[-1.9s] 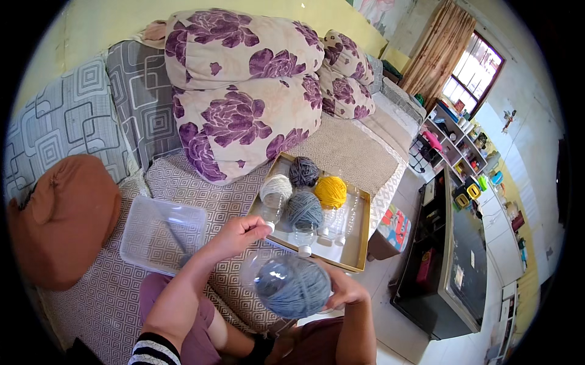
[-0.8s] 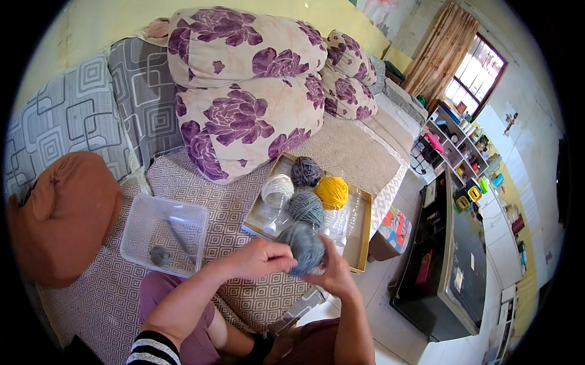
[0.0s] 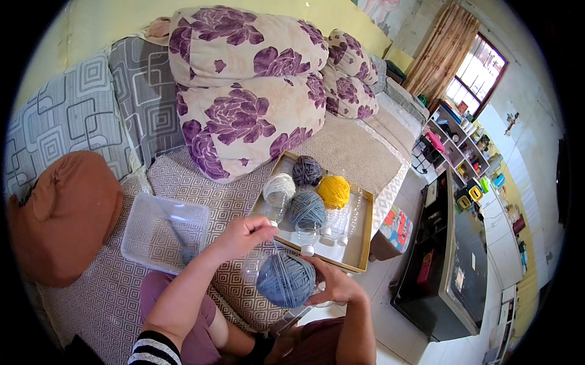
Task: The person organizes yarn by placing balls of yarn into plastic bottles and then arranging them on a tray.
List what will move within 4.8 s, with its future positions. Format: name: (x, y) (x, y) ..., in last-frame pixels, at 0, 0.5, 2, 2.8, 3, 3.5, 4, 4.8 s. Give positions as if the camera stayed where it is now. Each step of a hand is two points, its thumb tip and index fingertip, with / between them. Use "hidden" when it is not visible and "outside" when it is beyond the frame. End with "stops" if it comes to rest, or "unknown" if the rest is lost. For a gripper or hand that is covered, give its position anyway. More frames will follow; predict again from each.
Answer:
clear plastic bottle wound with blue-gray yarn: (284, 279) (300, 251) (314, 233) (304, 252) (289, 279) (310, 235) (328, 234) (326, 226)
small blue-gray yarn ball: (187, 255) (193, 233) (172, 239) (187, 251) (186, 254) (170, 239) (163, 237) (180, 250)
left hand: (274, 231)/(271, 237) (296, 265)/(288, 264) (299, 272)/(292, 273) (292, 258)/(287, 260) (279, 238)/(275, 242) (297, 265)/(292, 265) (293, 251)/(287, 255) (301, 275)/(295, 274)
right hand: (308, 303)/(303, 256) (304, 281)/(318, 238) (311, 266)/(336, 229) (310, 280)/(324, 241) (313, 304)/(307, 259) (311, 270)/(334, 232) (325, 275)/(340, 230) (319, 263)/(345, 226)

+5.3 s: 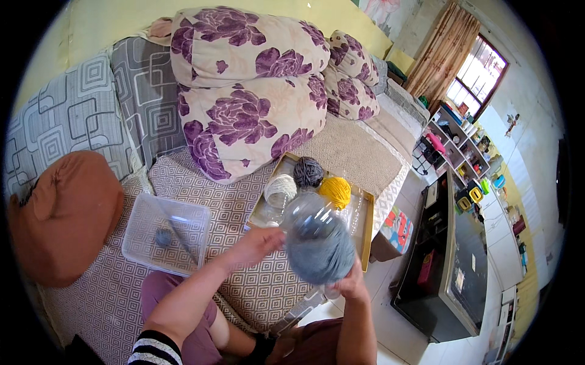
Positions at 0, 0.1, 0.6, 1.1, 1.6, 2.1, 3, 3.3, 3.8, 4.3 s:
clear plastic bottle wound with blue-gray yarn: (319, 247) (330, 232) (289, 281) (298, 259) (319, 230) (299, 263) (308, 249) (307, 234) (329, 234) (295, 269)
small blue-gray yarn ball: (164, 238) (172, 242) (187, 259) (173, 232) (168, 239) (183, 251) (193, 261) (190, 258) stops
left hand: (286, 238)/(285, 243) (301, 264)/(295, 266) (277, 229)/(275, 238) (295, 257)/(289, 260) (304, 279)/(299, 277) (272, 223)/(270, 233) (284, 238)/(291, 234) (297, 274)/(293, 273) (297, 255)/(293, 255) (278, 231)/(279, 233)
right hand: (326, 287)/(334, 236) (326, 269)/(345, 228) (312, 305)/(307, 256) (305, 285)/(317, 243) (313, 268)/(339, 227) (312, 296)/(320, 241) (316, 287)/(329, 232) (310, 269)/(333, 231) (327, 272)/(345, 228) (313, 300)/(315, 247)

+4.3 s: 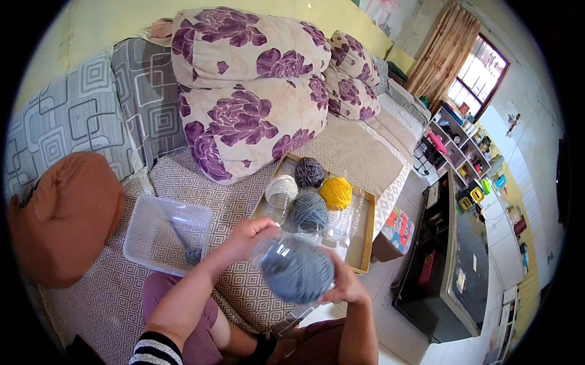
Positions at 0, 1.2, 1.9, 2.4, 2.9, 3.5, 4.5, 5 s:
clear plastic bottle wound with blue-gray yarn: (296, 270) (283, 273) (292, 262) (320, 226) (314, 246) (287, 283) (327, 225) (290, 271)
left hand: (278, 231)/(279, 233) (273, 232)/(271, 234) (287, 245)/(283, 247) (302, 271)/(296, 269) (289, 247)/(286, 248) (274, 230)/(269, 235) (297, 265)/(292, 264) (264, 218)/(258, 228)
right hand: (314, 300)/(316, 247) (306, 302)/(305, 256) (309, 291)/(317, 245) (318, 262)/(339, 227) (327, 286)/(331, 238) (318, 311)/(306, 260) (323, 266)/(344, 227) (314, 302)/(313, 248)

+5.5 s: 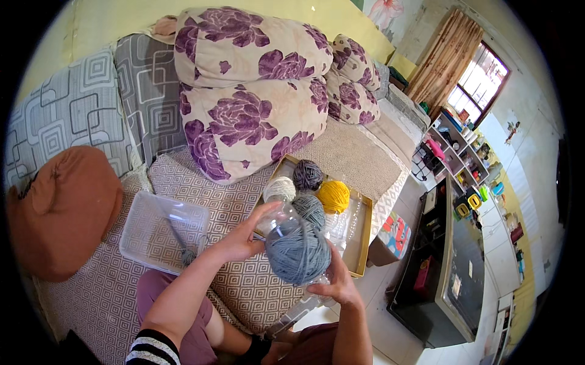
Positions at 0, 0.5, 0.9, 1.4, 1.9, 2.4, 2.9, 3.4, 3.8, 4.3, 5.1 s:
clear plastic bottle wound with blue-gray yarn: (297, 250) (315, 236) (286, 265) (315, 248) (281, 279) (298, 246) (324, 230) (287, 274) (300, 243) (297, 267) (309, 256)
small blue-gray yarn ball: (187, 258) (189, 258) (190, 259) (189, 258) (186, 257) (185, 254) (185, 249) (159, 252) (190, 247) (186, 256) (169, 248)
left hand: (271, 241)/(280, 203) (287, 257)/(293, 256) (281, 244)/(276, 245) (288, 245)/(282, 250) (268, 225)/(263, 233) (297, 268)/(283, 267) (299, 261)/(292, 262) (271, 224)/(267, 233) (299, 270)/(288, 271) (272, 224)/(271, 234) (282, 239)/(278, 243)
right hand: (309, 290)/(324, 237) (320, 278)/(333, 235) (301, 295)/(310, 249) (328, 290)/(330, 243) (308, 309)/(304, 256) (301, 280)/(322, 236) (324, 271)/(342, 230) (312, 306)/(309, 252) (306, 280)/(326, 239) (316, 304)/(318, 249) (323, 297)/(330, 242)

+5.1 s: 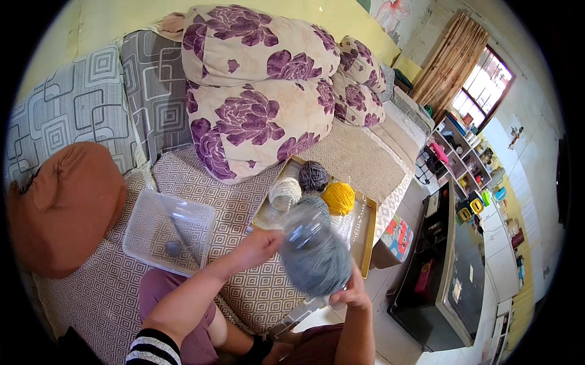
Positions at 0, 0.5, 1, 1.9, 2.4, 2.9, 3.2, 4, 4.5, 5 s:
clear plastic bottle wound with blue-gray yarn: (314, 257) (285, 287) (304, 245) (284, 285) (319, 236) (308, 268) (309, 256) (319, 236) (306, 249) (324, 242)
small blue-gray yarn ball: (174, 247) (184, 258) (192, 262) (186, 256) (188, 252) (169, 247) (181, 254) (182, 255) (188, 257) (187, 259)
left hand: (288, 241)/(283, 244) (280, 232)/(272, 240) (302, 278)/(292, 278) (284, 242)/(273, 247) (301, 273)/(297, 270) (288, 239)/(295, 225) (283, 256)/(294, 234) (298, 256)/(299, 250) (293, 260)/(285, 262) (291, 250)/(290, 253)
right hand: (328, 299)/(335, 245) (312, 313)/(306, 261) (309, 280)/(331, 238) (310, 311)/(304, 264) (314, 274)/(341, 234) (334, 302)/(323, 255) (338, 279)/(320, 256) (319, 270)/(332, 241) (308, 280)/(329, 245) (333, 283)/(339, 244)

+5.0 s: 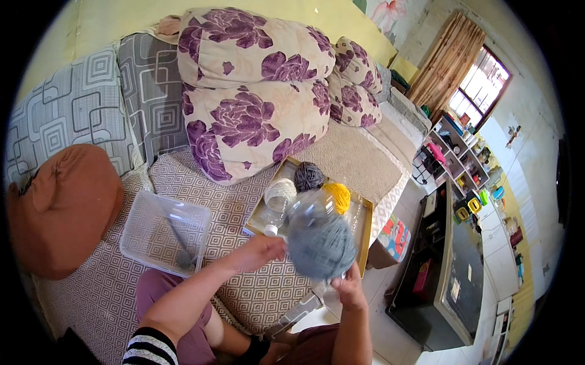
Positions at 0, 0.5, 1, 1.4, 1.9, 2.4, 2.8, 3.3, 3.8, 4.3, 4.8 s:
clear plastic bottle wound with blue-gray yarn: (320, 243) (288, 279) (322, 239) (309, 249) (313, 245) (293, 263) (297, 270) (282, 272) (313, 246) (298, 251) (374, 228)
left hand: (286, 250)/(286, 254) (273, 228)/(267, 236) (239, 194)/(243, 211) (236, 206)/(236, 189) (285, 248)/(293, 239) (279, 240)/(274, 242) (274, 223)/(272, 233) (272, 227)/(266, 234) (239, 193)/(242, 206) (276, 244)/(286, 218) (263, 220)/(266, 225)
right hand: (329, 283)/(335, 244) (311, 304)/(312, 257) (322, 278)/(345, 235) (312, 284)/(337, 236) (320, 282)/(332, 239) (306, 292)/(320, 249) (317, 302)/(320, 253) (302, 300)/(309, 253) (315, 281)/(343, 237) (306, 291)/(322, 242) (369, 263)/(377, 239)

